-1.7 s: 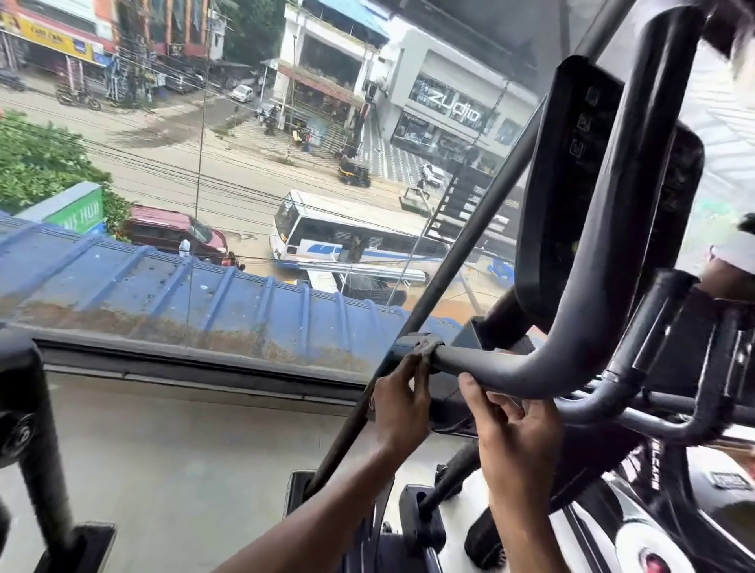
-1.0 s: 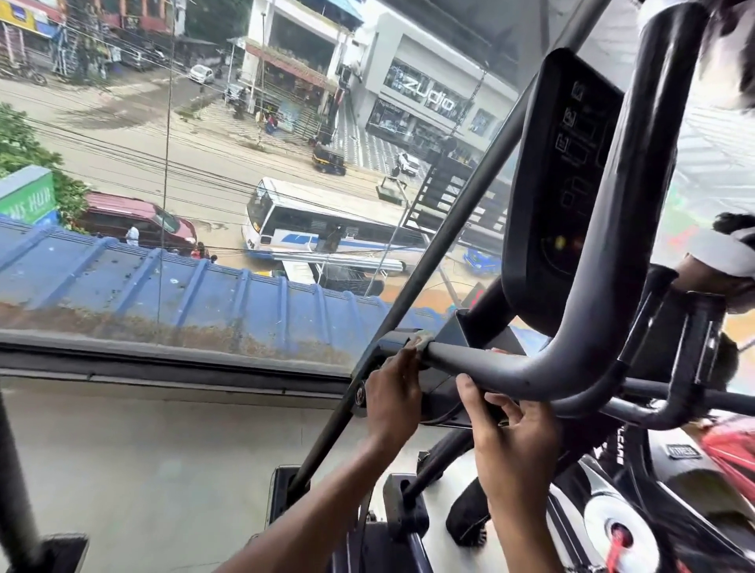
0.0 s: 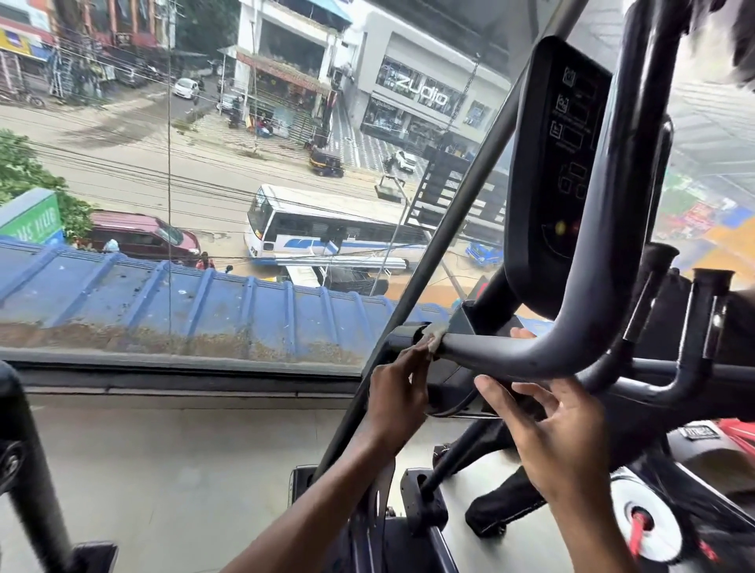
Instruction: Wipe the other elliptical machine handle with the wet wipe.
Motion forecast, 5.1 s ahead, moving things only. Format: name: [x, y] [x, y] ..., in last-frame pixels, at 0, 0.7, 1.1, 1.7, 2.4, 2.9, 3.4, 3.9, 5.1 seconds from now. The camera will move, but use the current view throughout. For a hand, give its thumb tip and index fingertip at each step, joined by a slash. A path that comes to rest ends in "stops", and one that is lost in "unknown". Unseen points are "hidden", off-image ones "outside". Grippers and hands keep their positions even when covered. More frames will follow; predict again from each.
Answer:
white wet wipe: [434, 338] [466, 337] [488, 338] [521, 339] [526, 341] [535, 340] [552, 343] [572, 308] [590, 262]
left hand: [426, 355]/[437, 336] [449, 358]/[458, 352] [474, 371]/[483, 348] [509, 382]/[514, 348] [507, 371]/[528, 337] [510, 372]/[533, 354] [531, 368]/[541, 339] [558, 322]/[563, 299] [604, 253]/[606, 249]
right hand: [490, 374]/[512, 360] [519, 372]/[542, 362] [515, 367]/[543, 361] [566, 388]/[559, 356] [555, 402]/[550, 356] [547, 401]/[547, 355] [548, 405]/[549, 353] [609, 399]/[555, 352] [606, 398]/[548, 360]

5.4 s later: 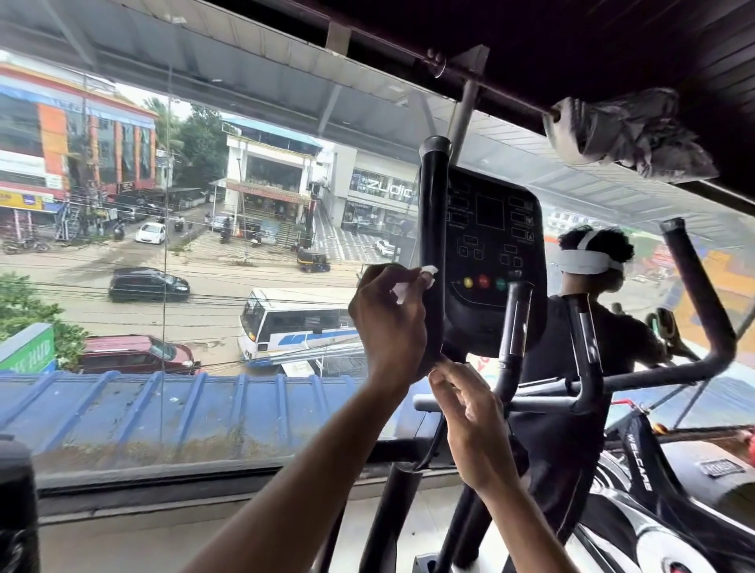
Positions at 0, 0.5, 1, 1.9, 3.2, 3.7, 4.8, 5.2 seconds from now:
white wet wipe: [416, 281] [414, 235] [430, 231] [419, 193] [416, 180] [417, 163] [412, 331] [409, 346]
left hand: [427, 267]/[426, 274] [417, 229]/[419, 235] [421, 225]/[424, 228] [411, 288]/[421, 281] [408, 291]/[424, 292] [407, 294]/[426, 288] [397, 343]/[412, 337] [380, 339]/[397, 332]
right hand: [436, 372]/[419, 364] [445, 354]/[432, 339] [420, 251]/[431, 210] [426, 204]/[413, 195] [425, 183]/[416, 176] [421, 166]/[415, 161] [428, 339]/[414, 327] [432, 368]/[419, 346]

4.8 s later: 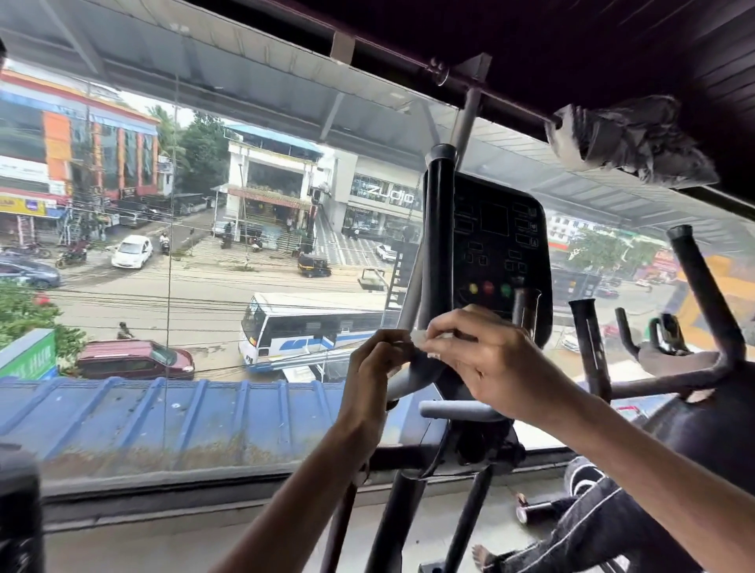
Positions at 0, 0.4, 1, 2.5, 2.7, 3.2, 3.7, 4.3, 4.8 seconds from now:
white wet wipe: [422, 340] [419, 355] [404, 415] [396, 401] [389, 403] [417, 392] [424, 422] [465, 531] [475, 500]
left hand: [407, 352]/[422, 346] [389, 348]/[406, 342] [376, 401]/[399, 369] [426, 362]/[426, 360] [429, 360]/[430, 362] [408, 346]/[432, 358] [407, 391]/[414, 394] [456, 522]/[459, 518] [471, 482]/[465, 464]
right hand: [438, 348]/[424, 336] [441, 377]/[429, 355] [408, 413]/[412, 407] [392, 413]/[400, 393] [392, 414]/[391, 395] [422, 389]/[432, 378] [431, 419]/[435, 411] [479, 529]/[476, 527] [486, 506]/[492, 493]

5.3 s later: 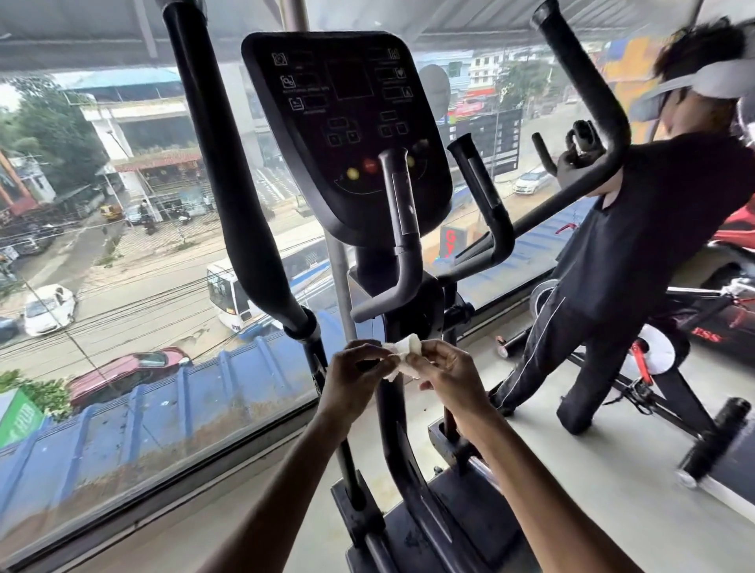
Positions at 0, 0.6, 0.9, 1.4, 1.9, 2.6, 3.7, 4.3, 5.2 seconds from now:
white wet wipe: [403, 354] [416, 366] [422, 352] [422, 346] [425, 345] [427, 347] [416, 374] [418, 376] [419, 360]
left hand: [396, 360]/[398, 355] [408, 324]/[407, 337] [425, 337]/[408, 348] [426, 346]/[407, 327] [426, 348]/[424, 332] [419, 332]/[414, 319] [411, 336]/[414, 339] [424, 354]/[427, 344] [422, 351]/[408, 330]
right hand: [407, 356]/[408, 352] [415, 359]/[417, 349] [425, 345]/[438, 339] [429, 344]/[445, 334] [432, 340]/[435, 330] [434, 349]/[434, 329] [432, 349]/[431, 343] [427, 353]/[422, 348] [431, 345]/[435, 315]

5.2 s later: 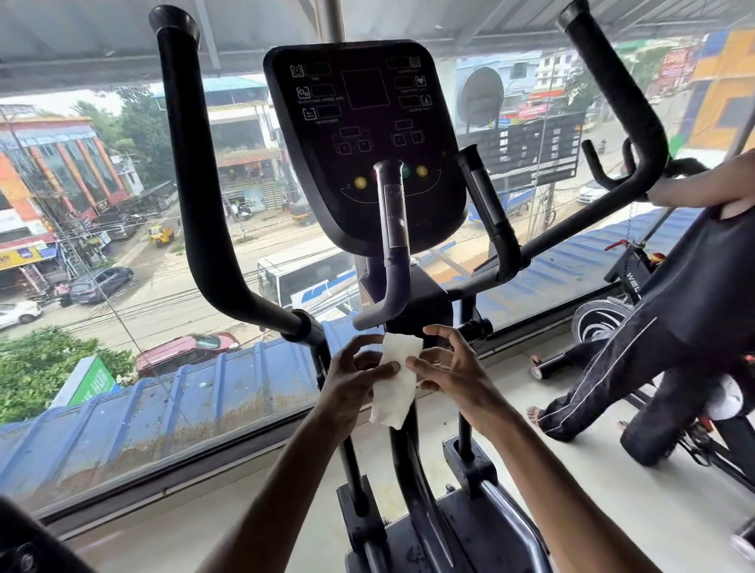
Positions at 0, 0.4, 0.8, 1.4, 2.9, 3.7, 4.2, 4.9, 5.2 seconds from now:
white wet wipe: [395, 378] [407, 380] [406, 378] [415, 376] [427, 319] [394, 234] [395, 208] [389, 178] [386, 172]
left hand: [398, 369]/[389, 346] [403, 373]/[389, 347] [399, 370]/[376, 329] [408, 370]/[409, 357] [416, 332]/[420, 323] [389, 263]/[394, 264] [389, 262]/[397, 245] stops
right hand: [407, 364]/[420, 333] [416, 360]/[426, 345] [414, 375]/[413, 353] [420, 357]/[419, 360] [429, 332]/[435, 326] [402, 235]/[401, 228] [405, 211]/[402, 206] [390, 187]/[390, 177] [390, 183]/[386, 174]

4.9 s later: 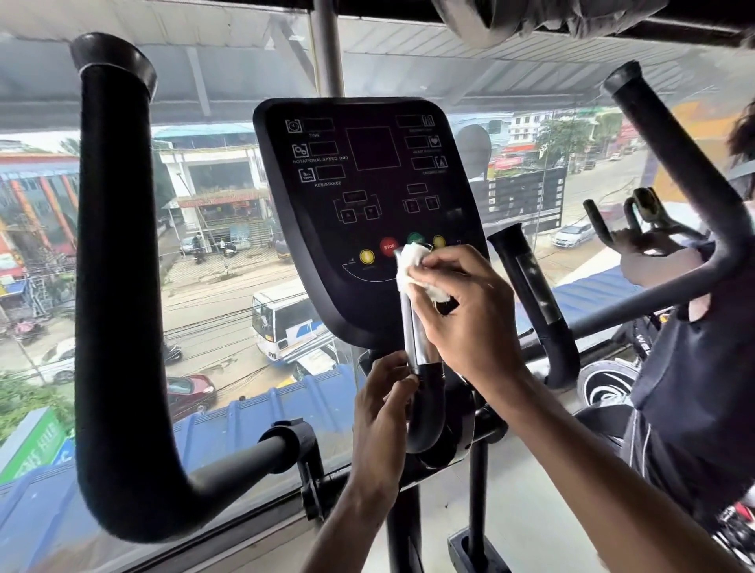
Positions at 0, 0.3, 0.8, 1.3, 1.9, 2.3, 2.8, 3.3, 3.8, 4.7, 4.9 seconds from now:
white wet wipe: [415, 267] [411, 259] [399, 337] [395, 268] [405, 369] [437, 353] [437, 326] [422, 271] [430, 257] [408, 260] [403, 273]
left hand: [417, 381]/[427, 364] [418, 381]/[431, 363] [413, 398]/[440, 389] [418, 386]/[429, 369] [415, 410]/[428, 387] [404, 392]/[425, 376] [408, 369]/[409, 345] [412, 359]/[417, 342] [416, 359]/[415, 340] [416, 358]/[419, 337] [417, 359]/[420, 338]
right hand: [417, 279]/[417, 265] [417, 274]/[411, 261] [412, 358]/[412, 359] [407, 275]/[396, 276] [419, 382]/[409, 376] [446, 375]/[436, 356] [444, 345]/[438, 330] [431, 282]/[428, 273] [435, 267]/[434, 263] [419, 280]/[413, 262] [418, 279]/[411, 269]

